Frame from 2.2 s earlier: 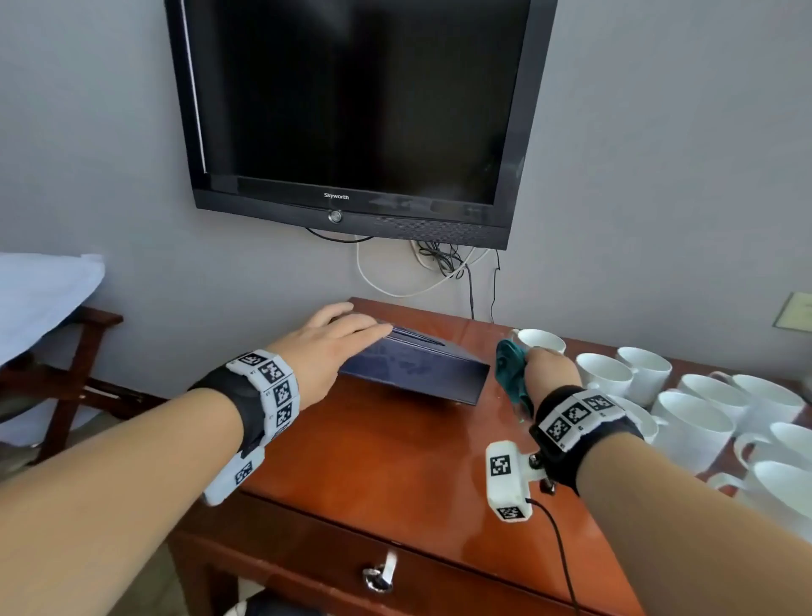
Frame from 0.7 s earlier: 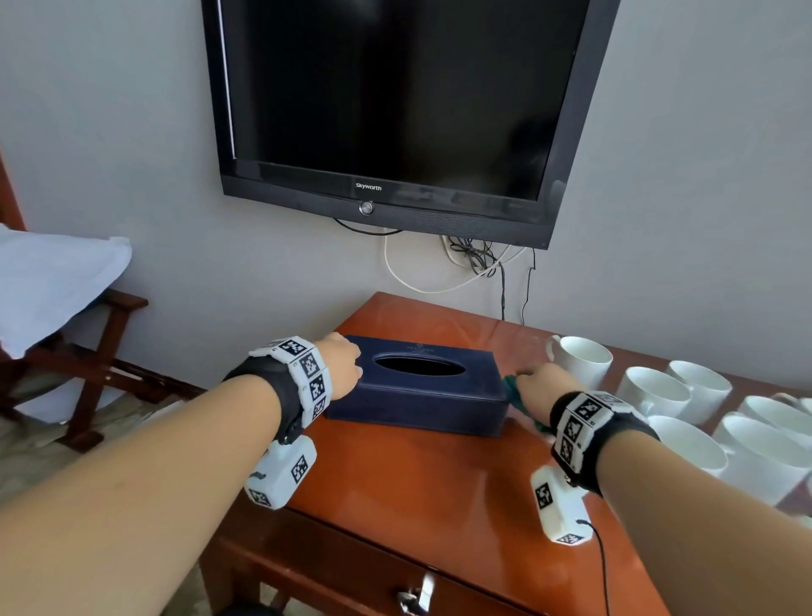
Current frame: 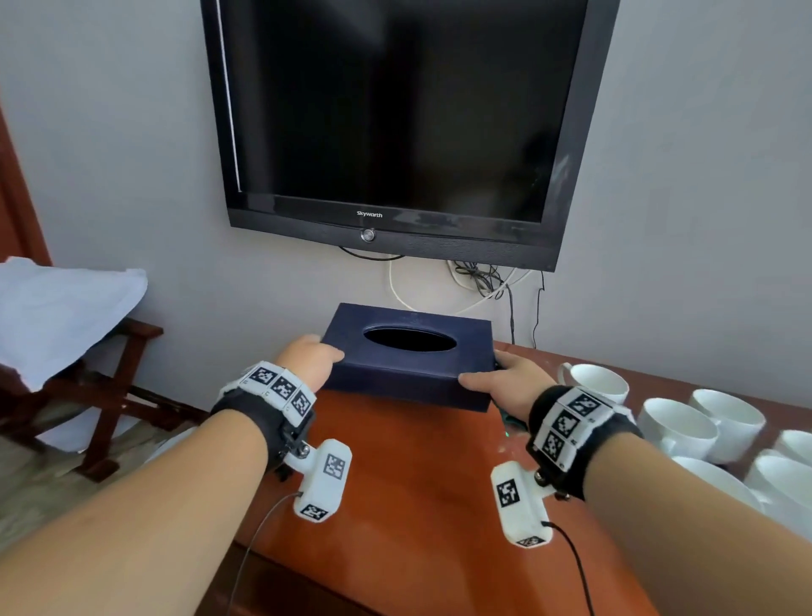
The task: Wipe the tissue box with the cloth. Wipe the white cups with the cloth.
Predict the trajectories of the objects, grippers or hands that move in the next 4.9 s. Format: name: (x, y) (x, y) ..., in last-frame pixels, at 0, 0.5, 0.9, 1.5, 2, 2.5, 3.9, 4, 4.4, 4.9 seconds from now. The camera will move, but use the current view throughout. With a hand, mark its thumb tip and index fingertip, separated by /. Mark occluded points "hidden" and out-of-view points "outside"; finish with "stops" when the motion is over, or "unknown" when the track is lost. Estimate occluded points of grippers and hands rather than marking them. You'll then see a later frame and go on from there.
dark blue tissue box: (409, 354) (418, 360) (421, 340) (423, 329) (425, 326) (426, 324) (433, 324) stops
teal cloth: (510, 420) (493, 379) (483, 357) (486, 347) (487, 343) (488, 343) (810, 324) outside outside (782, 397)
left hand: (338, 353)/(338, 359) (370, 349)/(363, 358) (377, 323)/(358, 328) (383, 312)/(360, 333) (387, 311)/(362, 333) (395, 302)/(370, 331) (787, 296)/(752, 281) outside (713, 346)/(750, 359) (584, 372)/(585, 340)
right hand: (463, 373)/(468, 355) (452, 378)/(461, 367) (451, 367)/(471, 370) (460, 357)/(479, 359) (464, 351)/(482, 354) (464, 349)/(479, 351) (801, 282)/(779, 307) outside/(803, 323) outside (759, 388)/(758, 379)

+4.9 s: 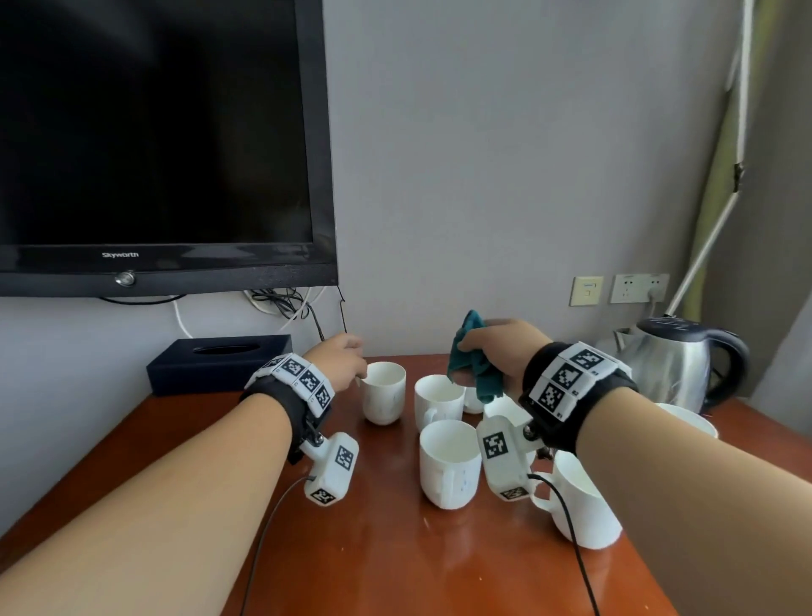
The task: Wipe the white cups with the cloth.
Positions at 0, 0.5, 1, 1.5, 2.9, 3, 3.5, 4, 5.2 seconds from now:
teal cloth: (473, 357) (461, 355) (459, 359) (400, 381) (339, 430) (338, 427) (344, 426) (333, 417) (314, 432)
white cup: (382, 391) (382, 391) (381, 395) (341, 393) (282, 441) (283, 441) (288, 441) (292, 444) (282, 442)
left hand: (360, 374)/(362, 343) (349, 378)/(363, 359) (357, 395)/(354, 392) (315, 379)/(315, 397) (263, 416)/(253, 439) (262, 414)/(254, 439) (274, 407)/(281, 419) (289, 417)/(290, 414) (292, 430)/(291, 393)
right hand: (460, 355)/(459, 348) (450, 349)/(451, 349) (444, 350)/(447, 353) (396, 344)/(398, 339) (330, 405)/(338, 404) (329, 407)/(331, 404) (334, 404)/(333, 403) (328, 401)/(331, 387) (303, 422)/(299, 417)

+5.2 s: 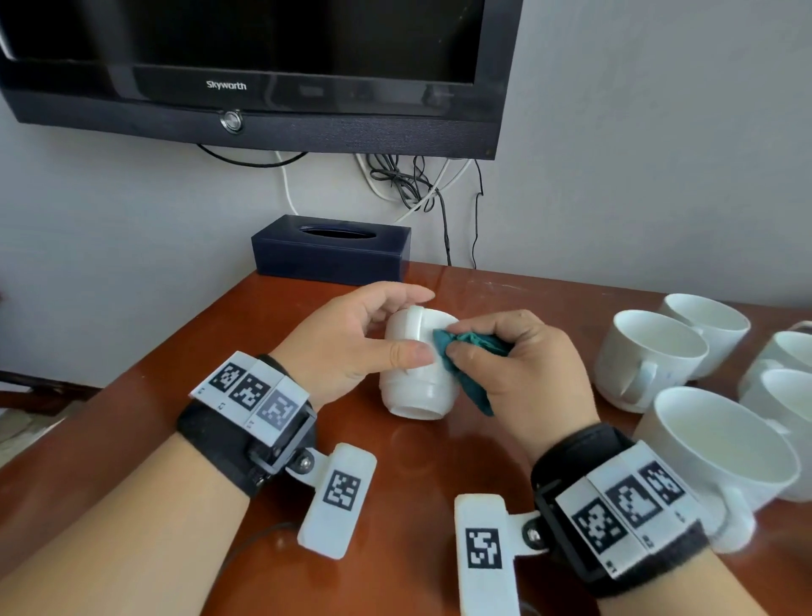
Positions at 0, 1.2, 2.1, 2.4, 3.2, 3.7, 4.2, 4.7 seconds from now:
teal cloth: (467, 359) (454, 371) (457, 350) (459, 338) (500, 350) (499, 358) (482, 351) (458, 343)
white cup: (419, 363) (404, 359) (415, 364) (421, 369) (402, 358) (389, 360) (391, 356) (409, 359)
left hand: (440, 350)/(435, 294) (411, 318)/(404, 300) (433, 356)/(426, 308) (449, 369)/(433, 296) (388, 311)/(399, 289) (411, 321)/(393, 297) (399, 402)/(395, 305) (421, 388)/(417, 298)
right hand: (449, 341)/(448, 332) (449, 342)/(440, 329) (443, 336)/(444, 321) (446, 328)/(441, 313) (515, 315)/(502, 309) (515, 328)/(494, 316) (480, 336)/(488, 309) (454, 337)/(454, 309)

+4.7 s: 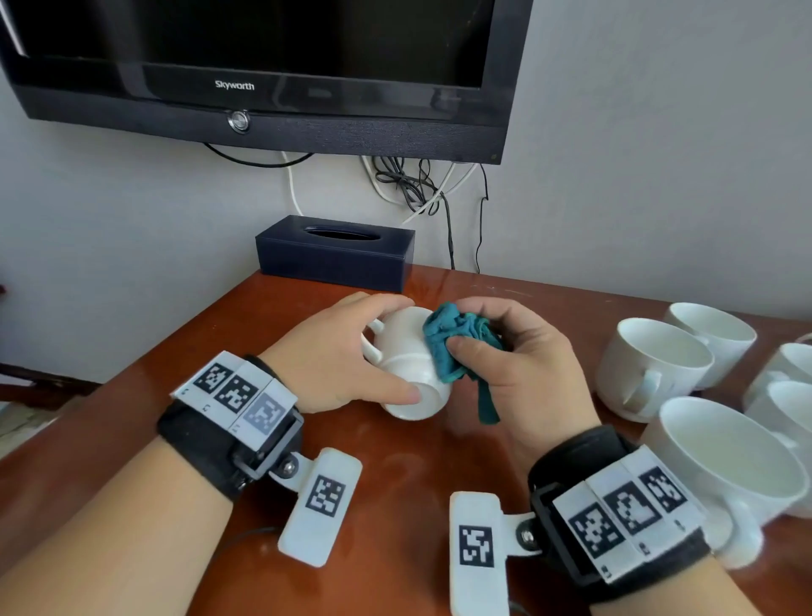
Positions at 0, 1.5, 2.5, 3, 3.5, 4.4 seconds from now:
teal cloth: (459, 347) (468, 339) (473, 334) (476, 333) (505, 324) (505, 344)
white cup: (410, 362) (417, 346) (417, 346) (423, 342) (447, 361) (446, 328)
left hand: (422, 392)/(419, 301) (431, 394)/(431, 287) (435, 387)/(420, 274) (443, 381)/(422, 268) (447, 404)/(444, 271) (429, 346)/(434, 283)
right hand: (456, 341)/(456, 313) (453, 326)/(460, 316) (454, 324)/(459, 308) (460, 319)/(462, 306) (490, 299)/(489, 289) (510, 304)/(495, 311)

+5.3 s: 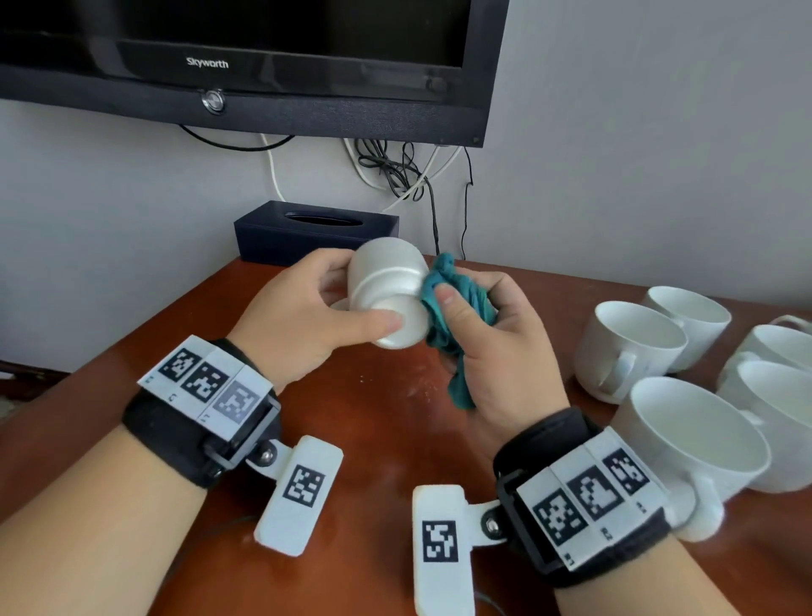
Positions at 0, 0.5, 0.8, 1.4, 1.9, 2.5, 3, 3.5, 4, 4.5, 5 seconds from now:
teal cloth: (454, 318) (489, 317) (477, 315) (493, 319) (454, 318) (475, 325) (477, 317) (462, 311) (449, 314) (482, 308) (447, 318)
white cup: (388, 292) (424, 325) (413, 301) (429, 326) (394, 303) (409, 313) (413, 322) (402, 323) (394, 320) (421, 348) (392, 316)
left hand: (398, 324)/(375, 254) (406, 359)/(406, 276) (411, 339)/(391, 266) (428, 368)/(411, 286) (406, 327)/(392, 254) (414, 349)/(402, 271) (428, 362)/(413, 271) (428, 361)/(410, 276) (431, 352)/(404, 278) (436, 389)/(428, 293) (422, 353)/(394, 274)
right hand: (442, 292)/(446, 289) (486, 279)/(478, 281) (468, 281)/(465, 284) (489, 284)/(481, 289) (443, 295)/(446, 288) (474, 291)/(466, 300) (468, 282)/(465, 283) (447, 288)/(451, 288) (431, 297)/(439, 299) (467, 286)/(469, 292) (427, 305)/(436, 301)

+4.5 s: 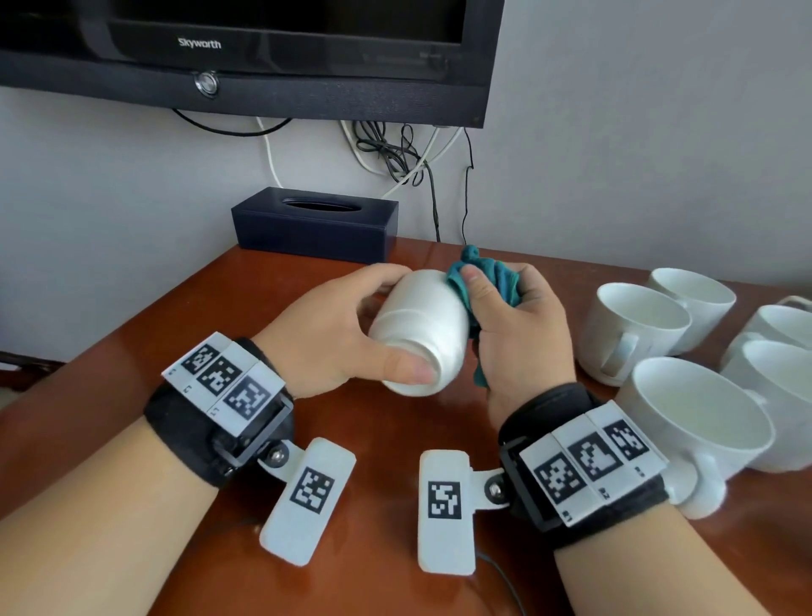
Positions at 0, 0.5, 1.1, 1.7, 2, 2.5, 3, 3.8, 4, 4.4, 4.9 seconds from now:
teal cloth: (482, 290) (446, 299) (478, 295) (481, 290) (477, 299) (436, 320) (455, 287) (474, 287) (478, 295) (439, 317) (473, 306)
white cup: (420, 330) (390, 299) (412, 300) (414, 305) (415, 299) (380, 253) (406, 308) (416, 309) (416, 290) (382, 250) (413, 300)
left hand: (435, 370)/(427, 275) (421, 335)/(392, 256) (420, 353)/(398, 257) (420, 348)/(399, 267) (420, 344)/(398, 257) (392, 288)/(363, 241) (429, 355)/(403, 254) (431, 364)/(407, 249) (427, 347)/(397, 235) (408, 305)/(354, 220) (428, 363)/(412, 231)
right hand: (467, 267)/(469, 273) (426, 287)/(435, 283) (476, 265)/(462, 266) (468, 265)/(464, 263) (480, 267)/(455, 270) (438, 286)/(415, 299) (447, 273)/(445, 247) (471, 261)/(454, 258) (482, 262)/(451, 283) (448, 282)/(422, 310) (470, 269)/(438, 278)

